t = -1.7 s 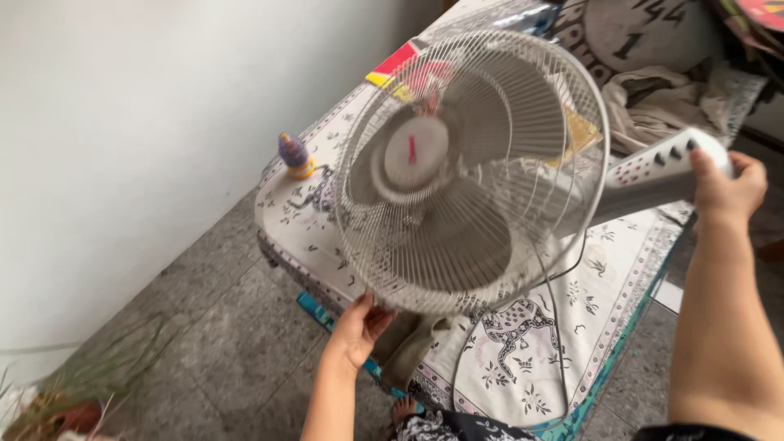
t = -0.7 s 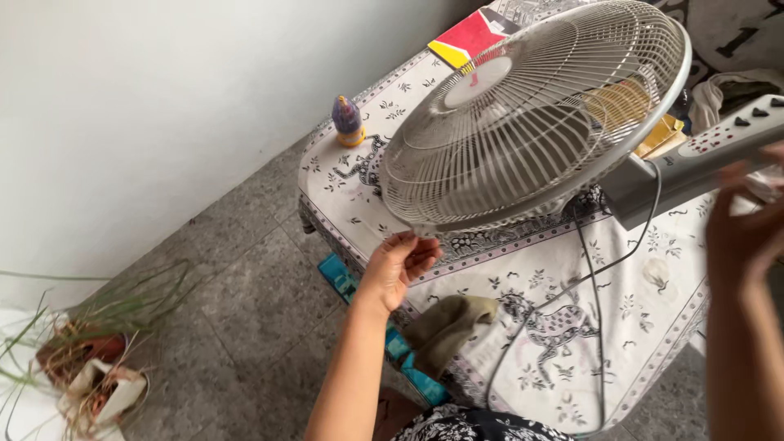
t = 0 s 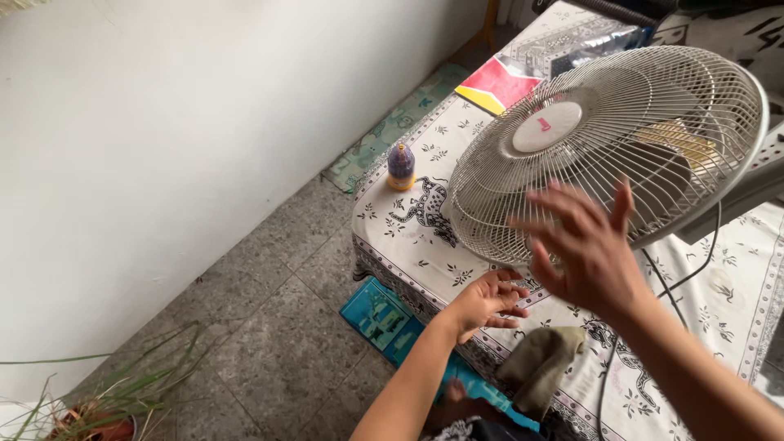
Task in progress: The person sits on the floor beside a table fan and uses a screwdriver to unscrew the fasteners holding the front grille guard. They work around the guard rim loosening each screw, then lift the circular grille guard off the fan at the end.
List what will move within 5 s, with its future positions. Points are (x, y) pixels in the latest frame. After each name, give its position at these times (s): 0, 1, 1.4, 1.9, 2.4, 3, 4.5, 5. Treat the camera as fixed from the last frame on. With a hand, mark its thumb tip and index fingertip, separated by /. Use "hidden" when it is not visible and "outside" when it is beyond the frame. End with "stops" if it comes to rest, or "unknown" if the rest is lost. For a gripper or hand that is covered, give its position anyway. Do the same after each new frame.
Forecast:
yellow screwdriver bit holder: (401, 179) (415, 209) (408, 224) (433, 180) (438, 204) (423, 178) (381, 189) (428, 198)
translucent purple dome cap: (401, 159) (413, 188) (408, 203) (437, 142) (438, 150) (416, 103) (393, 178) (393, 178)
red and yellow screwdriver: hidden hidden hidden hidden hidden hidden (386, 168) (435, 160)
left hand: (513, 296)/(519, 278) (422, 237)/(391, 208) (431, 228)/(415, 207) (462, 196)/(445, 171) (447, 216)/(461, 198) (441, 185)/(441, 173) (408, 209)/(387, 162) (451, 225)/(440, 177)
right hand: (531, 245)/(511, 218) (411, 204)/(405, 177) (409, 219)/(408, 193) (419, 165)/(440, 139) (432, 169)/(426, 145) (407, 125)/(403, 106) (403, 148)/(393, 135) (430, 164)/(433, 145)

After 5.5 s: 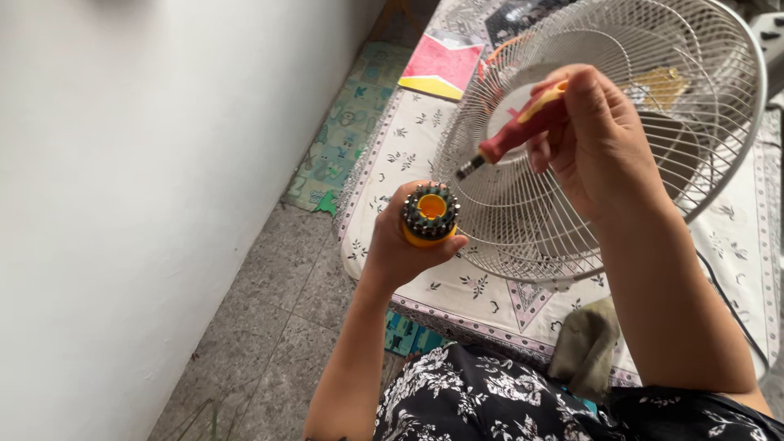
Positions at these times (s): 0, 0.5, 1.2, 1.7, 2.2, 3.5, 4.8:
grey table fan: (625, 135) (625, 135) (625, 135) (625, 135) (625, 135) (598, 146) (661, 162)
yellow screwdriver bit holder: (430, 216) (430, 227) (382, 270) (387, 291) (406, 271) (423, 251) (429, 246)
red and yellow screwdriver: (521, 126) (493, 194) (443, 225) (407, 206) (367, 205) (397, 191) (414, 183)
left hand: (463, 242)/(435, 191) (466, 255)/(438, 202) (424, 295)/(389, 233) (425, 316)/(394, 258) (437, 299)/(404, 229) (451, 272)/(430, 222) (455, 271)/(445, 222)
right hand: (586, 81)/(544, 102) (516, 201)/(483, 177) (462, 216)/(425, 220) (419, 217)/(411, 201) (395, 214)/(368, 189) (517, 286)/(554, 283) (616, 253)/(642, 250)

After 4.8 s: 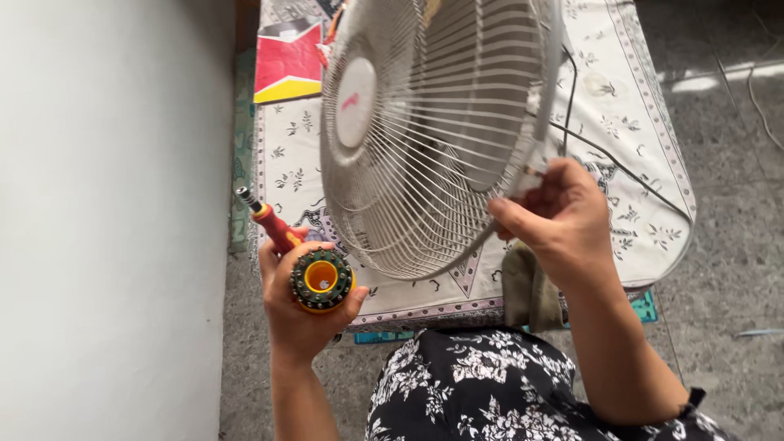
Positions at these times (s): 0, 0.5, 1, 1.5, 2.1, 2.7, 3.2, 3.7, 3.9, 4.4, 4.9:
grey table fan: (441, 129) (403, 142) (380, 141) (383, 148) (391, 152) (390, 147) (292, 160) stops
yellow screwdriver bit holder: (321, 279) (313, 294) (351, 316) (406, 327) (413, 302) (387, 281) (359, 274) (331, 289) (319, 293) (300, 288) (310, 287)
red and yellow screwdriver: (273, 225) (262, 240) (308, 251) (376, 252) (383, 232) (352, 216) (313, 215) (277, 232) (261, 240) (237, 238) (244, 237)
left hand: (362, 287)/(324, 248) (357, 298)/(317, 260) (394, 322)/(358, 277) (437, 346)/(417, 282) (433, 321)/(417, 268) (423, 306)/(394, 250) (398, 292)/(359, 240) (375, 299)/(327, 255) (364, 300)/(313, 257) (347, 289)/(291, 252) (344, 281)/(293, 249)
right hand: (499, 200)/(524, 184) (482, 123)/(516, 100) (480, 71)/(489, 68) (496, 78)/(506, 70) (544, 194)/(557, 171) (554, 203)/(578, 173) (561, 192)/(576, 169) (408, 272)/(378, 265) (387, 289)/(356, 292) (356, 280)/(329, 283) (348, 265)/(325, 270)

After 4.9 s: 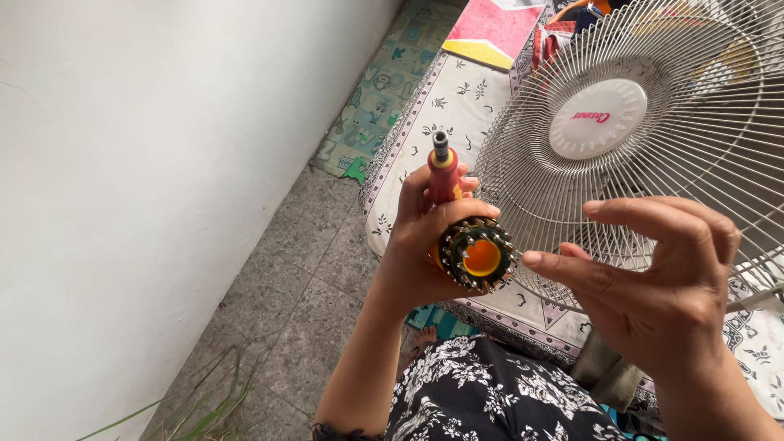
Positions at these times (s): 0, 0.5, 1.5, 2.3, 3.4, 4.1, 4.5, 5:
yellow screwdriver bit holder: (474, 255) (475, 259) (472, 267) (473, 273) (488, 276) (490, 281) (503, 290) (500, 291)
red and yellow screwdriver: (443, 175) (453, 184) (472, 191) (469, 195) (503, 192) (500, 200) (507, 207) (499, 210)
left hand: (502, 268)/(490, 214) (502, 261)/(497, 217) (508, 273)/(509, 226) (509, 285)/(506, 235) (511, 319)/(523, 233) (511, 322)/(524, 243) (508, 328)/(534, 261) (503, 328)/(525, 261)
right hand: (548, 260)/(537, 254) (556, 243)/(542, 239) (552, 223)/(529, 233) (533, 258)/(513, 238) (542, 259)/(485, 231) (551, 238)/(514, 214) (557, 163)/(559, 141) (539, 208)/(514, 146)

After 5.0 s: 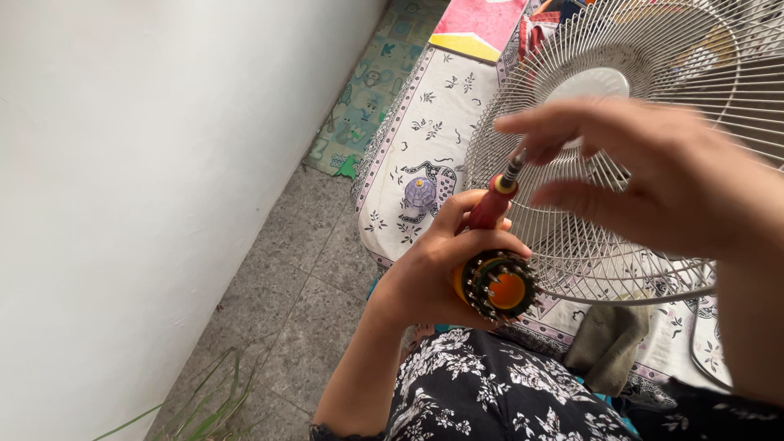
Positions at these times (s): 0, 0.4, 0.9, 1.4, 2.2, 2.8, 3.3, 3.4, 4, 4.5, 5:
grey table fan: (637, 98) (637, 98) (637, 98) (637, 98) (743, 163) outside outside outside outside outside outside
yellow screwdriver bit holder: (496, 284) (440, 266) (433, 230) (434, 224) stops
red and yellow screwdriver: (494, 203) (514, 210) (511, 214) (587, 266) (740, 278) outside outside outside outside outside outside
small metal screwdriver bit: (521, 151) (539, 164) (530, 159) (597, 232) outside outside outside outside hidden hidden outside
left hand: (502, 321)/(522, 253) (464, 288)/(451, 245) (454, 251)/(425, 209) (467, 271)/(466, 257) (451, 215)/(490, 215) (478, 259)/(510, 258) (521, 285)/(568, 285) (521, 281)/(569, 282) (583, 282)/(629, 283) (627, 305)/(615, 284) (780, 316)/(761, 271)
right hand: (534, 199)/(506, 137) (523, 202)/(515, 182) (518, 204)/(508, 180) (590, 267)/(583, 238) (694, 262)/(733, 257) outside outside outside outside outside outside

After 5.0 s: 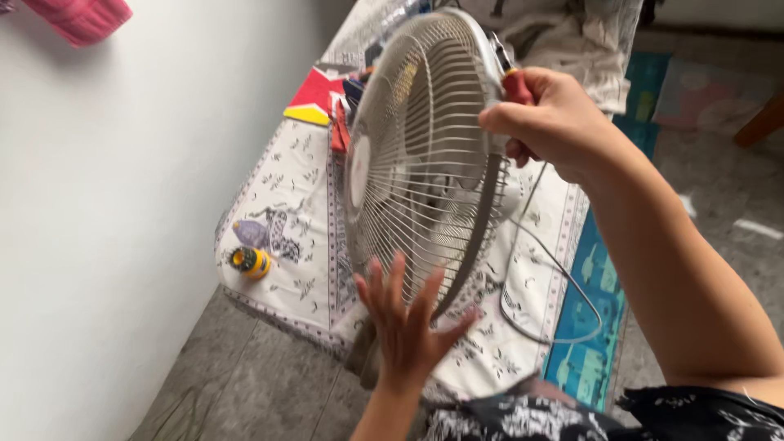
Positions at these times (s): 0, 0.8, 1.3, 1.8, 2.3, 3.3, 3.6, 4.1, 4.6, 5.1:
grey table fan: (429, 172) (472, 179) (461, 189) (458, 184) (495, 162) (441, 177) (445, 176) (447, 129) (422, 133) (401, 137)
red and yellow screwdriver: (516, 88) (543, 233) (529, 234) (560, 170) (551, 145) (534, 97) (547, 114) (565, 71) (600, 5) outside
small metal screwdriver bit: (495, 38) (554, 201) (536, 212) (563, 145) (548, 122) (517, 78) (531, 89) (538, 36) outside outside
left hand: (473, 319)/(431, 281) (490, 313)/(478, 287) (466, 356)/(408, 318) (425, 328)/(377, 302) (442, 322)/(409, 286) (429, 336)/(357, 300) (434, 340)/(363, 299) (432, 301)/(348, 257) (448, 307)/(369, 259) (453, 306)/(375, 262)
right hand: (485, 113)/(505, 111) (529, 224)/(525, 225) (510, 224)/(513, 224) (531, 157)/(552, 151) (521, 134)/(526, 131) (511, 112)/(538, 105) (531, 124)/(560, 102) (565, 84)/(567, 62) (581, 17)/outside (588, 19)/outside

